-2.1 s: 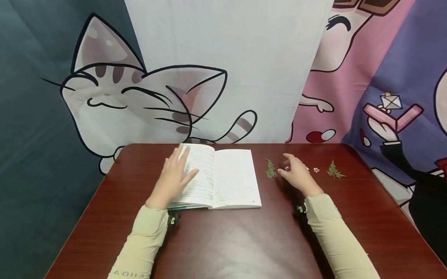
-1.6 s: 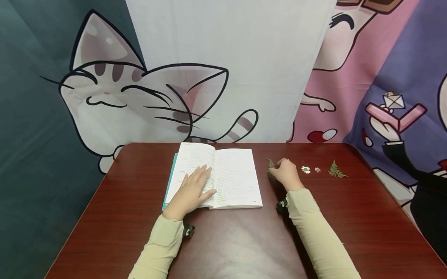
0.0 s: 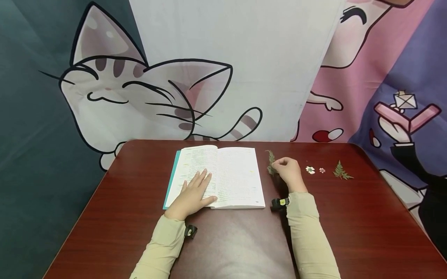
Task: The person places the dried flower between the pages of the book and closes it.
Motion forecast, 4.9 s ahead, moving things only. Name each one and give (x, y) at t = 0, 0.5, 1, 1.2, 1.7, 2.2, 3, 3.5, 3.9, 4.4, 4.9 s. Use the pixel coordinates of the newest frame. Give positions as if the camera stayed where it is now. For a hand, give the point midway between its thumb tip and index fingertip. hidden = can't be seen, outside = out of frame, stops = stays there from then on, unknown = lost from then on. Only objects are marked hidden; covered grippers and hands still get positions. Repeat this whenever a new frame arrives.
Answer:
slender green dried fern sprig: (271, 162) (260, 160) (247, 159) (238, 162) (226, 167) (222, 168) stops
right hand: (274, 165) (263, 160) (248, 161) (241, 163) (227, 168) (224, 170) (224, 172) (231, 171) (239, 181) (244, 199) (247, 200)

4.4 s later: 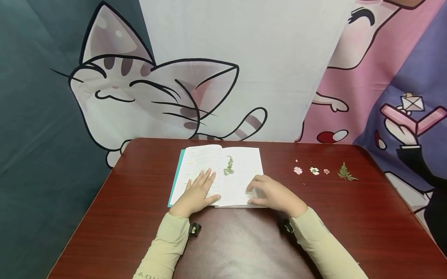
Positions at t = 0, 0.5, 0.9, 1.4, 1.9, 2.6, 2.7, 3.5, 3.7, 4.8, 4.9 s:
right hand: (249, 199) (252, 200) (252, 195) (254, 185) (263, 169) (251, 161) (247, 160) (226, 169) (220, 168) (216, 173) (217, 173)

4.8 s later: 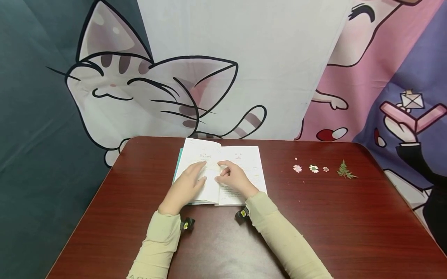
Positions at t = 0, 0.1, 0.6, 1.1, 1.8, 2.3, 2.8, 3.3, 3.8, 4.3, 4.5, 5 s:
left hand: (203, 169) (206, 172) (213, 183) (212, 184) unknown
right hand: (216, 171) (216, 171) (218, 172) (224, 170) (261, 156) (283, 152) (296, 158) (301, 166) (299, 169) stops

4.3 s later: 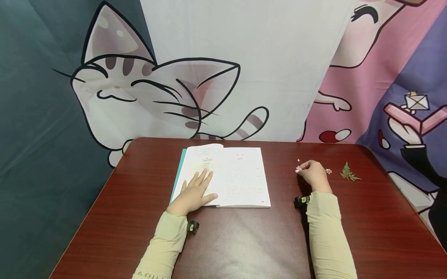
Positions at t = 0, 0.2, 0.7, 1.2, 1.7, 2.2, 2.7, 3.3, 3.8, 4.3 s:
pale pink dried flower: (298, 169) (298, 169) (297, 168) (295, 166) (289, 162) (281, 158) (269, 158) (247, 161) (232, 163) (227, 168)
right hand: (300, 172) (301, 171) (299, 172) (296, 169) (290, 164) (281, 160) (270, 159) (247, 163) (231, 165) (228, 169)

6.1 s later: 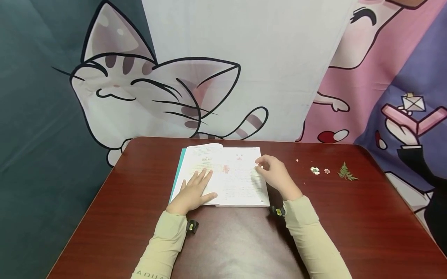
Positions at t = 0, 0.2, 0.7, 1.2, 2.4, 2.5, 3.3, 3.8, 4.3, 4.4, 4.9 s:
right hand: (256, 166) (255, 174) (250, 197) (250, 199) (256, 172) (259, 167) (238, 170) unknown

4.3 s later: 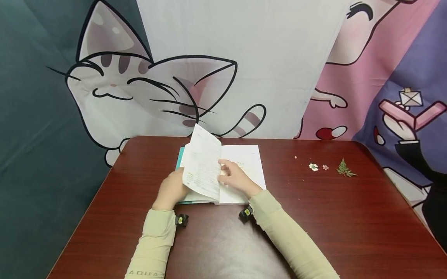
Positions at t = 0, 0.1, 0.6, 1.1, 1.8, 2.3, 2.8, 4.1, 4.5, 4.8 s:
left hand: (190, 173) (184, 169) (190, 162) (207, 180) (207, 183) stops
right hand: (217, 169) (217, 171) (214, 174) (214, 173) (221, 174) (254, 162) (289, 153) (318, 169) stops

